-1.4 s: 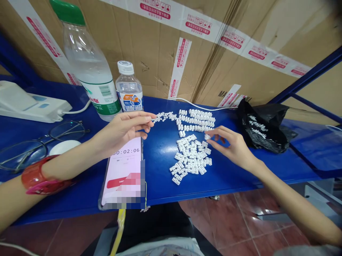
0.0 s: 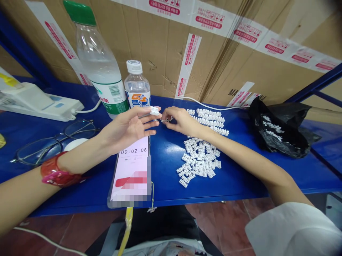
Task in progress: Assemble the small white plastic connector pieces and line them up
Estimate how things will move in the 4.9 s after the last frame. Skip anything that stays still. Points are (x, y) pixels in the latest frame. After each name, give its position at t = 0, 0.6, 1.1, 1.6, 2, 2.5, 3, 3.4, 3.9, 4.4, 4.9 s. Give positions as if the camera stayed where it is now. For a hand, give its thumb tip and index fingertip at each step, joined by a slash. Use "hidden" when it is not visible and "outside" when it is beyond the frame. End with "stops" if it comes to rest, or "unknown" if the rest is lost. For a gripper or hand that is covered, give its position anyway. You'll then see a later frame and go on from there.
small white plastic connector: (155, 111) (156, 111) (158, 115) (160, 119) (163, 123) (177, 100) hidden hidden hidden (183, 109) hidden
left hand: (156, 110)/(158, 110) (157, 110)/(161, 110) (162, 115)/(163, 111) (162, 116)/(164, 119) (165, 123)/(165, 126) (163, 116)/(169, 117) (160, 116)/(165, 116) (159, 116)/(165, 116) (159, 118)/(165, 117) (158, 117)/(164, 116) (165, 123)/(165, 121)
right hand: (164, 121)/(163, 122) (166, 106)/(161, 109) (163, 114)/(159, 117) (162, 118)/(157, 119) (160, 130)/(165, 125) (176, 103)/(171, 97) (181, 107)/(183, 109) (176, 115)/(176, 115) (179, 117)/(179, 117) (191, 143)/(181, 143) (167, 130)/(168, 129)

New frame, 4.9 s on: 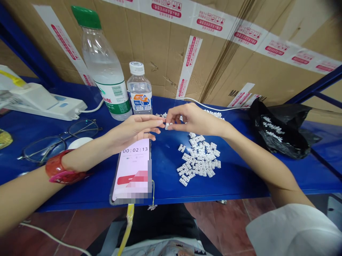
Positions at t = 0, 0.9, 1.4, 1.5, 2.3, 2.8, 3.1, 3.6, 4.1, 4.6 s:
small white plastic connector: (168, 126) (162, 117) (160, 118) (160, 119) (158, 117) (160, 116) (160, 115) (159, 115) (159, 117) (155, 110)
left hand: (166, 123)/(166, 121) (161, 120)/(161, 115) (164, 124)/(165, 115) (165, 122)/(166, 115) (165, 121)/(162, 116) (164, 120)/(165, 114) (163, 119)/(165, 113) (161, 119)/(162, 113) (161, 121)/(161, 113) (157, 114)/(157, 106)
right hand: (168, 129)/(169, 129) (179, 120)/(178, 122) (179, 119)/(173, 119) (175, 113)/(168, 112) (165, 113)/(157, 115) (164, 111)/(161, 113) (164, 111)/(162, 113) (160, 115)/(158, 110) (157, 120)/(156, 121) (168, 113)/(165, 109)

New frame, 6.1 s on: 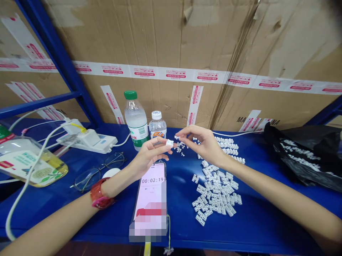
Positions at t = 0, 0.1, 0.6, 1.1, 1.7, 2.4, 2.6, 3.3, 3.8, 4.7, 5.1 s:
small white plastic connector: (169, 144) (171, 145) (170, 146) (169, 144) (168, 143) (167, 142) (168, 144) (172, 148) (174, 151) (202, 130) hidden
tiny white plastic insert: (176, 137) (176, 144) (184, 184) (183, 192) (172, 179) (174, 157) (175, 148) (176, 149) hidden hidden hidden
left hand: (174, 147)/(169, 145) (175, 149)/(172, 146) (176, 149)/(171, 147) (175, 147)/(169, 144) (174, 145)/(169, 143) (173, 145)/(170, 143) (174, 147)/(171, 145) (178, 154)/(174, 151) (181, 155)/(175, 154) (182, 157)/(184, 154) (183, 157)/(184, 155)
right hand: (179, 139)/(176, 138) (179, 141)/(175, 144) (177, 147)/(175, 149) (187, 191)/(187, 195) (176, 178)/(172, 178) (174, 168)/(175, 173) (178, 149)/(179, 150) (176, 148)/(177, 151) (174, 153)/(171, 153) (202, 133)/(203, 132) (202, 135)/(202, 137)

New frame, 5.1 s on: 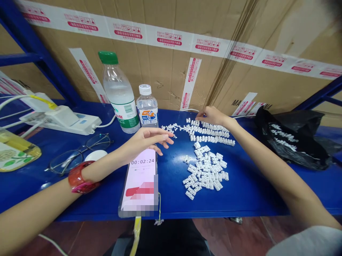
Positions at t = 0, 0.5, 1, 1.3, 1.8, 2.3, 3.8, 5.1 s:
small white plastic connector: (188, 120) (186, 117) (164, 133) (163, 130) (162, 129) (163, 131) (163, 132) (183, 136)
left hand: (174, 137)/(175, 136) (172, 136)/(174, 136) (169, 131)/(171, 129) (165, 126)/(169, 127) (168, 133)/(169, 129) (169, 135)/(169, 132) (170, 134)/(170, 134) (165, 124)/(166, 127)
right hand: (196, 118)/(195, 120) (184, 119)/(183, 118) (166, 135)/(162, 129) (173, 139)/(175, 135) (177, 129)/(174, 131) (166, 128)/(163, 132) (165, 134)/(158, 129) (185, 137)/(184, 137)

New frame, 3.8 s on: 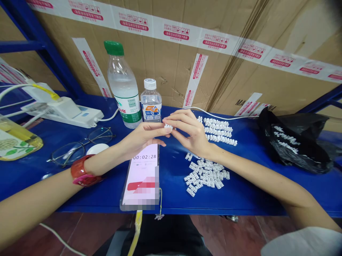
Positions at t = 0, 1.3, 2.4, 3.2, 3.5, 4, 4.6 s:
small white plastic connector: (168, 128) (185, 133) stops
small white plastic connector: (189, 156) (189, 156) (173, 122) (168, 123) stops
left hand: (174, 131)/(174, 130) (168, 121)/(169, 123) (175, 126)/(177, 128) (170, 125)/(174, 122) (172, 127)/(176, 124) (172, 126)/(174, 123) (173, 125)/(174, 122)
right hand: (169, 130)/(161, 124) (187, 135)/(186, 134) (174, 126)/(174, 122) (192, 126)/(189, 128) (192, 126)/(188, 128) (189, 119)/(182, 122) (190, 142)/(192, 141)

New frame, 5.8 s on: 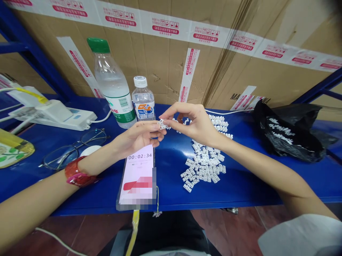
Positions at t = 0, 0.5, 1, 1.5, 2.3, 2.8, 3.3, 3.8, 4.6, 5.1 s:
right hand: (165, 121)/(161, 123) (166, 120)/(161, 123) (168, 119)/(158, 123) (162, 124)/(160, 126) (181, 111)/(177, 110) (190, 119)/(185, 121) (188, 120)/(180, 117) (169, 119)/(170, 116) (164, 123)/(165, 121) (164, 124)/(167, 122)

